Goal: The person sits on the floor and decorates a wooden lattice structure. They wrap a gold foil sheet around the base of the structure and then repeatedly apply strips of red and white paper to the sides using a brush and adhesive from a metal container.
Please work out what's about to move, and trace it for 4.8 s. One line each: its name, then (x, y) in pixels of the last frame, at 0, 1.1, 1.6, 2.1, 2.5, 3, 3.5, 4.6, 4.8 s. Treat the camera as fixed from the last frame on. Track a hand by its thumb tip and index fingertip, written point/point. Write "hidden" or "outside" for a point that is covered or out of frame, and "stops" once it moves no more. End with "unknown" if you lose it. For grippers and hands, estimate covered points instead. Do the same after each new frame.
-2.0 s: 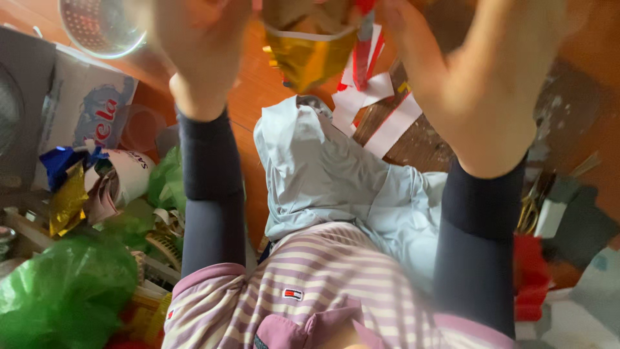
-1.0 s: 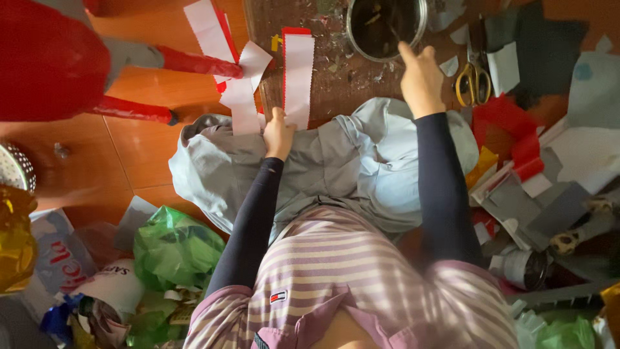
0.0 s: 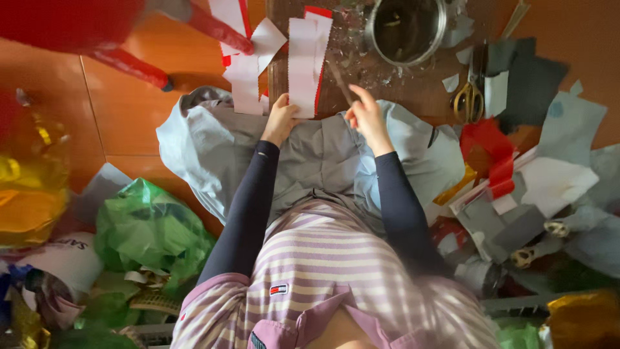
red paper horse with lattice frame and gold foil: (53, 24) (53, 24) (53, 24) (53, 24) (53, 24) (53, 24) (53, 24) outside outside
thin wooden glue brush: (341, 82) (312, 132) (303, 59) (311, 69) (372, 69) (324, 126) stops
red and white paper strip: (302, 68) (311, 85) (305, 76) (308, 77) (305, 73) (320, 88) (201, 49) outside outside
left hand: (298, 108)/(299, 97) (297, 102)/(305, 102) (295, 106)/(304, 105) (297, 107)/(306, 107) (297, 108)/(301, 100) (293, 119)/(301, 96) (176, 68)/(171, 32) (86, 38)/outside (73, 34)/outside
right hand: (355, 104)/(350, 91) (337, 168)/(330, 154) (323, 94)/(319, 77) (334, 91)/(333, 77) (404, 69)/(395, 64) (332, 56)/(311, 68) (201, 9)/outside (162, 9)/outside (169, 0)/outside

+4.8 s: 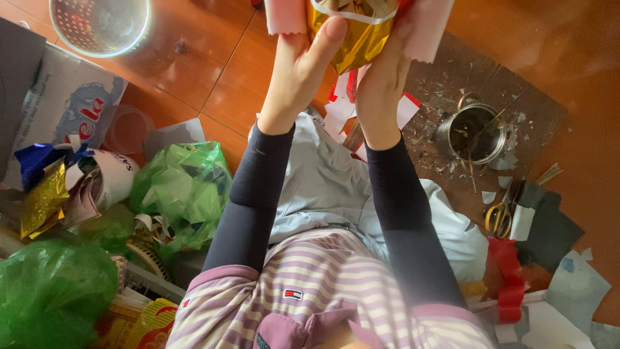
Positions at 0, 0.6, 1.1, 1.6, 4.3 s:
red and white paper strip: (426, 29) (414, 28) (384, 21) (392, 25) hidden
left hand: (339, 25)/outside (344, 27)/outside (345, 29)/outside (346, 37)/outside (302, 4)/outside
right hand: (377, 40)/(408, 12) (390, 29)/outside (383, 29)/outside (362, 6)/outside outside

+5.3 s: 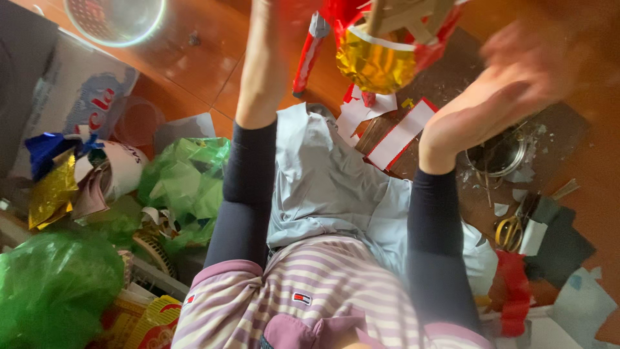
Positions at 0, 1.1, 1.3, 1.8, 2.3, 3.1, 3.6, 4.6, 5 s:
red paper horse with lattice frame and gold foil: (383, 24) outside outside (236, 45) (326, 26) (396, 60) (407, 46) (403, 35) (403, 35)
thin wooden glue brush: (486, 182) (486, 182) (486, 182) (486, 182) (486, 182) (486, 182) (486, 182) (528, 166) (504, 167)
left hand: outside (278, 140)/(284, 146) (263, 140)/(263, 141) (269, 121)/(267, 112) (335, 107)/(328, 97) (305, 83)/(305, 67) (305, 92)/(305, 79) (374, 154)/(361, 142) (370, 151)/(365, 140)
right hand: (517, 93)/(537, 62) (389, 6)/outside (411, 41)/(430, 18) (382, 44)/(400, 21) (426, 48)/(425, 48) (344, 128)/(354, 118) (345, 136)/(363, 119) (472, 181)/(482, 175) (448, 191)/(459, 181)

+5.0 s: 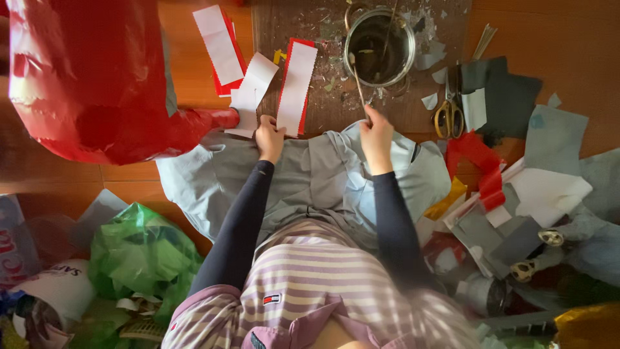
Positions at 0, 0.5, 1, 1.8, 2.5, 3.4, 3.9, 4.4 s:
thin wooden glue brush: (359, 89) (351, 82) (298, 71) (310, 152) (320, 84) (341, 80) stops
red and white paper strip: (295, 88) (298, 85) (297, 94) (300, 106) (301, 95) (302, 107) (303, 105) (286, 133)
left hand: (284, 127)/(272, 121) (274, 119)/(274, 118) (291, 125)/(294, 124) (289, 123)/(295, 121) (290, 128)/(300, 125) (291, 126)/(298, 123) (291, 121)/(299, 123) (279, 136)/(278, 124)
right hand: (365, 119)/(368, 104) (361, 110)/(352, 106) (326, 100)/(316, 84) (330, 182)/(326, 171) (330, 117)/(327, 97) (345, 118)/(338, 107) (316, 133)/(305, 126) (289, 133)/(280, 124)

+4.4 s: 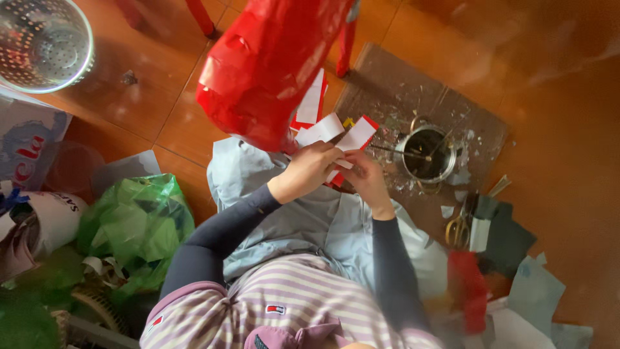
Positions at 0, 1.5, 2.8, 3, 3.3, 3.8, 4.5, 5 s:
red paper horse with lattice frame and gold foil: (276, 58) (299, 18) (295, 48) stops
thin wooden glue brush: (399, 152) (399, 152) (399, 152) (416, 151) (436, 149) (446, 164) (439, 157) (416, 153)
red and white paper strip: (339, 168) outside outside hidden hidden hidden hidden hidden
red and white paper strip: (321, 130) (321, 130) (321, 130) (321, 130) (321, 130) (339, 115) (347, 108) (352, 140)
left hand: (337, 165)/(343, 155) outside unknown
right hand: (342, 169)/(340, 158) outside (365, 62)/(375, 41) (379, 118)/(382, 124) (393, 172)/(399, 175) (426, 201)/(428, 191) (423, 184)/(431, 185) (404, 185)/(399, 179)

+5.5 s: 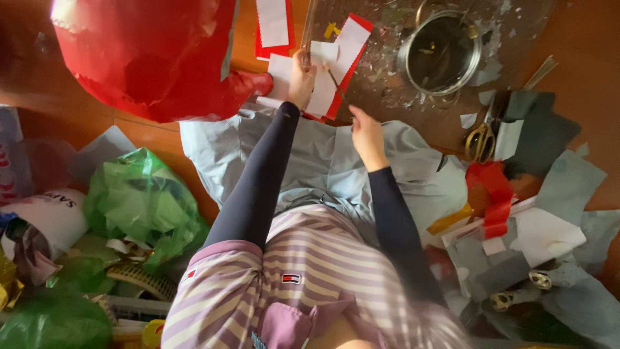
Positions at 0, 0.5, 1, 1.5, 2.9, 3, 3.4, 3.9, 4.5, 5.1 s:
thin wooden glue brush: (335, 83) (327, 92) (323, 129) (337, 95) (432, 103) (452, 105) (452, 105) hidden hidden hidden
red and white paper strip: (323, 76) (318, 75) (323, 74) (322, 76) (331, 65) (341, 66) (340, 48) outside outside outside
left hand: (315, 68)/(309, 52) (312, 91)/(322, 93) (313, 93)/(320, 91) (314, 94)/(326, 96) (324, 76)/(321, 72) (326, 70)/(323, 64) (290, 71)/(289, 56) outside outside outside
right hand: (354, 119)/(351, 107) (348, 127)/(344, 114) (348, 159)/(343, 150) (353, 128)/(351, 116) (429, 114)/(425, 102) (416, 109)/(414, 99) (357, 38)/(348, 24) outside outside outside

